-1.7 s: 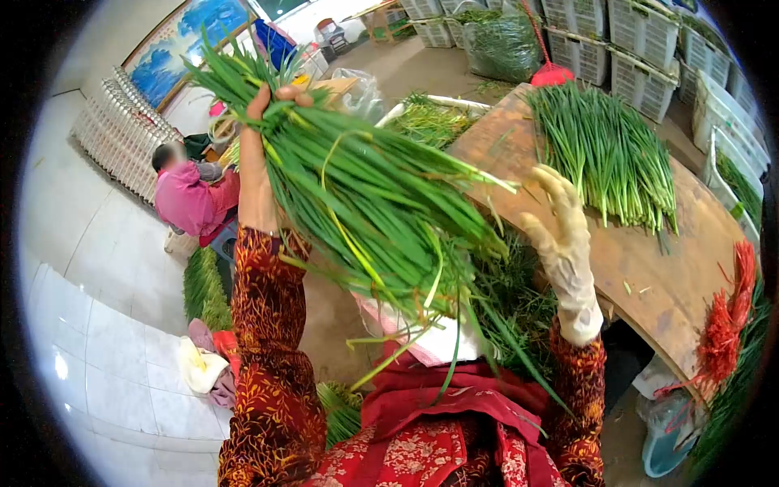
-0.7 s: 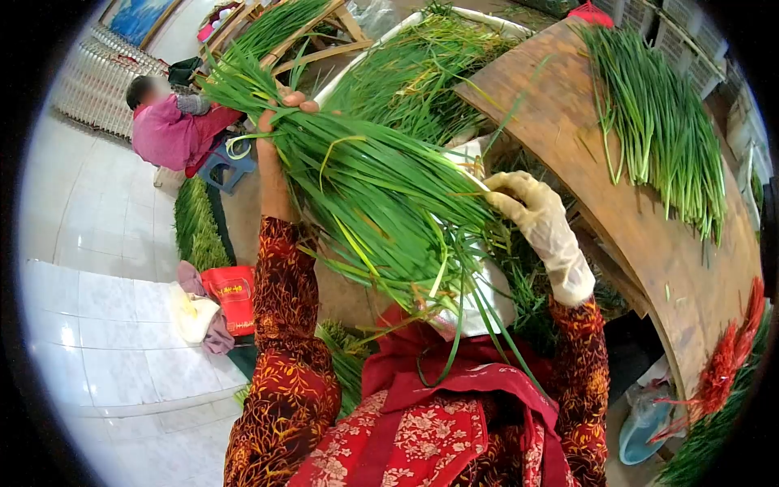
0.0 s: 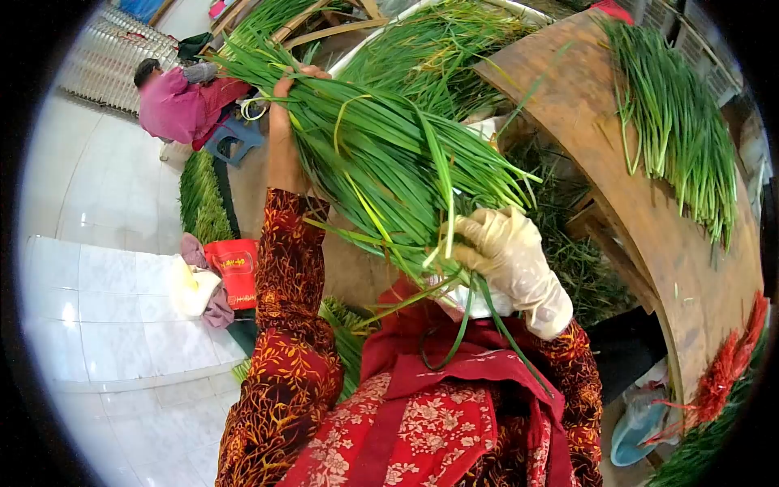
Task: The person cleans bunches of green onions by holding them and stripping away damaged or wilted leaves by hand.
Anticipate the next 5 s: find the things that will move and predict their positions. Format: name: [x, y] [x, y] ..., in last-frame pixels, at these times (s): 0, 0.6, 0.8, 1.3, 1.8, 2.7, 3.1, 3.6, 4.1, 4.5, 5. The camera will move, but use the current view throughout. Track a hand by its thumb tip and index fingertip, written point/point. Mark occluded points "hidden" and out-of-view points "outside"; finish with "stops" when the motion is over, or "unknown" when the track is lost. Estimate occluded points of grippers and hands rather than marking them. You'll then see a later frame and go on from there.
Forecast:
bunch of green onions: [371, 158] [373, 141] [357, 89] [433, 70] [406, 79] [395, 62] [424, 68] [475, 47] [437, 60] [376, 45] [389, 18]
left hand: [287, 71]/[300, 72] [255, 58]/[270, 66] [206, 12]/[230, 12] outside outside outside outside unknown
right hand: [457, 249]/[457, 217] [613, 248]/[599, 254] [579, 233]/[571, 236] [589, 194]/[565, 138] [610, 254]/[595, 276] [572, 210]/[519, 185] [592, 209]/[536, 168] [549, 171]/[520, 170] [567, 167]/[556, 183] [591, 254]/[575, 255] [553, 170]/[509, 175]

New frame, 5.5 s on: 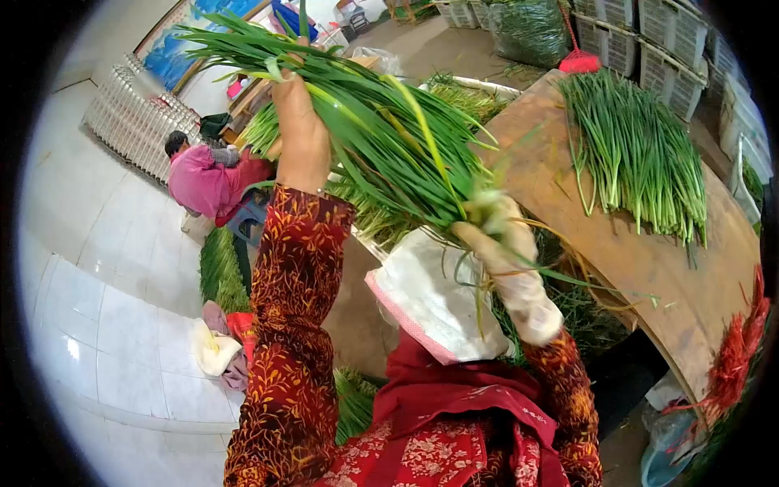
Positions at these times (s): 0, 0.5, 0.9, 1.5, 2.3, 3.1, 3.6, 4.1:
bunch of green onions: [371, 131] [369, 145] [382, 144] [380, 159] [376, 163] [360, 100] [527, 87] [594, 158]
left hand: [286, 53]/[297, 45] [254, 77]/[270, 67] [240, 71]/[254, 77] [240, 89]/[253, 89] [237, 62]/[249, 69] [316, 12]/[333, 20] [573, 33]/[535, 5] [577, 34]/outside
right hand: [475, 224]/[479, 214] [552, 293]/[536, 299] [494, 240]/[476, 221] [560, 261]/[544, 283] [526, 255]/[498, 268] [441, 207]/[482, 96] [491, 116]/[520, 58] [650, 134]/[604, 93]

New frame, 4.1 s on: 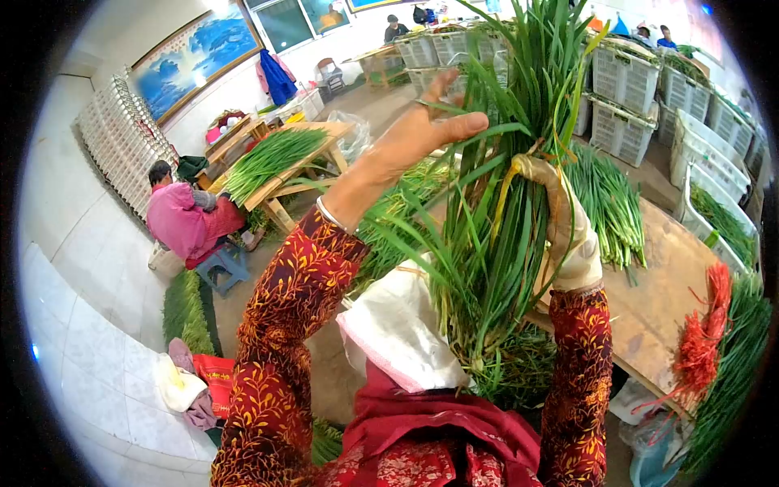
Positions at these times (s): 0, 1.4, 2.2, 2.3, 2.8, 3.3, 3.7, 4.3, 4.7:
bunch of green onions: [509, 201] [357, 279] [355, 263] [354, 268] [357, 273] [371, 287] [368, 298] [354, 291] [368, 303]
left hand: [493, 128]/[450, 72] [308, 230]/[324, 225] [312, 217]/[322, 222] [309, 218]/[318, 222] [310, 220]/[317, 222] [301, 239]/[315, 239] [291, 252]/[301, 255] [310, 270]/[295, 246] [290, 255]/[301, 260]
right hand: [545, 179]/[517, 159] [424, 297]/[429, 270] [362, 293]/[368, 271] [375, 280]/[379, 271] [375, 277]/[383, 265] [477, 273]/[475, 292] [519, 352]/[527, 344] [400, 276]/[400, 275] [500, 320]/[499, 323]

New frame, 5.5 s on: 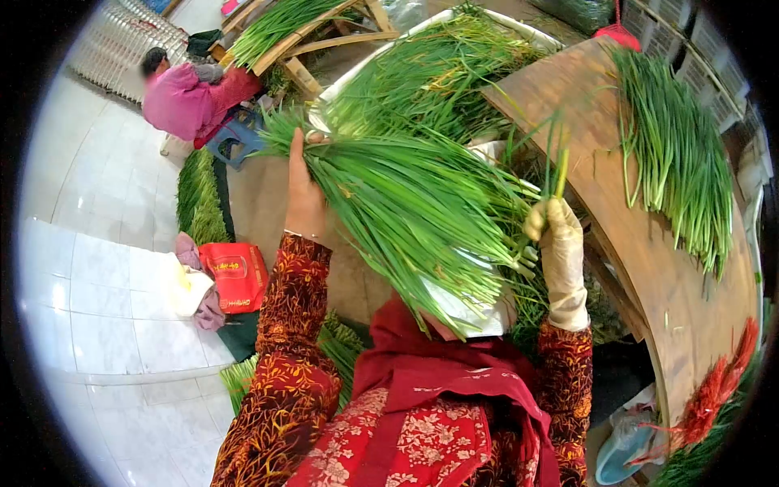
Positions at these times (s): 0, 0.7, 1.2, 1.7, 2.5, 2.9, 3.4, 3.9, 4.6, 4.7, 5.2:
bunch of green onions: [402, 201] [403, 204] [384, 214] [394, 215] [391, 200] [387, 209] [385, 211] [391, 209] [396, 180] [402, 182] [404, 195]
left hand: [299, 137]/[320, 141] [278, 144]/[298, 141] [248, 120]/[270, 125] [260, 114]/[279, 134] [278, 116]/[297, 130] [270, 125]/[289, 134] [281, 125]/[302, 134] [281, 127]/[301, 130] [276, 113]/[295, 114] [289, 118]/[312, 113] [293, 120]/[314, 113]
right hand: [554, 201]/[539, 212] [561, 200]/[554, 192] [536, 211]/[518, 218] [587, 267]/[572, 270] [500, 184]/[495, 180] [565, 260]/[565, 264] [503, 196]/[503, 188] [556, 216]/[545, 216] [545, 186]/[526, 188] [540, 192]/[520, 194] [534, 217]/[522, 210]

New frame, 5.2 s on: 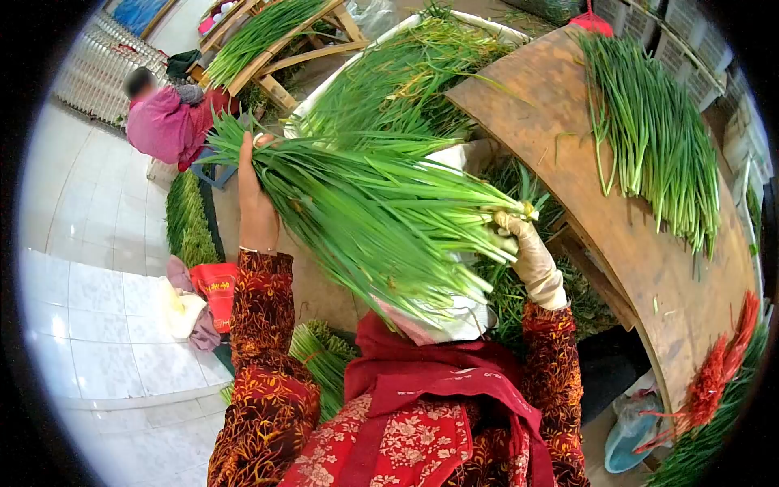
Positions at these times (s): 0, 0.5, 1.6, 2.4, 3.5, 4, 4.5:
bunch of green onions: [365, 207] [366, 208] [344, 204] [369, 215] [369, 218] [368, 204] [371, 219]
left hand: [253, 145]/[272, 136] [248, 144]/[269, 149] [232, 133]/[247, 141] [257, 161]/[269, 146] [268, 171]/[271, 152] [247, 156]/[264, 146] [244, 164]/[257, 170]
right hand: [500, 217]/[487, 211] [535, 202]/[527, 222] [459, 193]/[451, 204] [534, 226]/[526, 225] [558, 257]/[534, 255] [528, 202]/[502, 198] [489, 248]/[474, 237]

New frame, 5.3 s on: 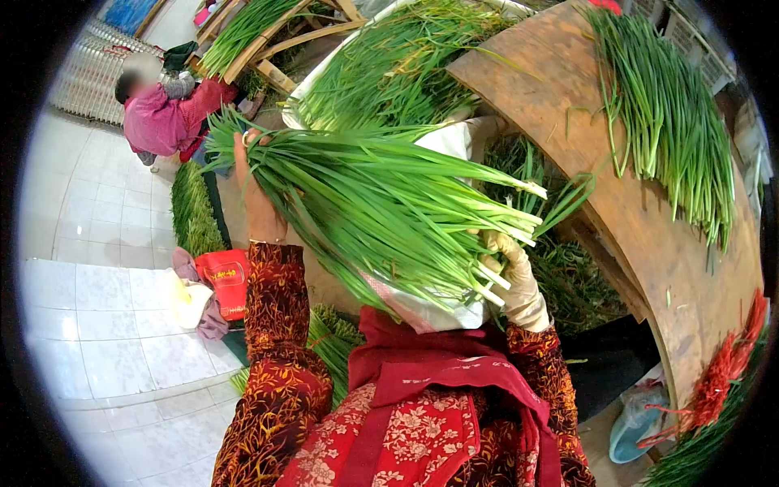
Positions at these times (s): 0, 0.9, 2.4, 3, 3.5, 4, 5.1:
bunch of green onions: [375, 201] [348, 192] [347, 195] [360, 193] [351, 186] [353, 191] [351, 177]
left hand: [244, 144]/[261, 136] [222, 145]/[239, 133] [235, 154]/[243, 132] [228, 168]/[245, 161] [227, 159]/[253, 144] [230, 164]/[250, 163] [239, 141]/[258, 139]
right hand: [502, 237]/[490, 242] [465, 196]/[472, 192] [452, 214]/[456, 209] [577, 268]/[562, 268] [486, 204]/[482, 215] [477, 238]/[479, 220] [455, 223]/[459, 204]

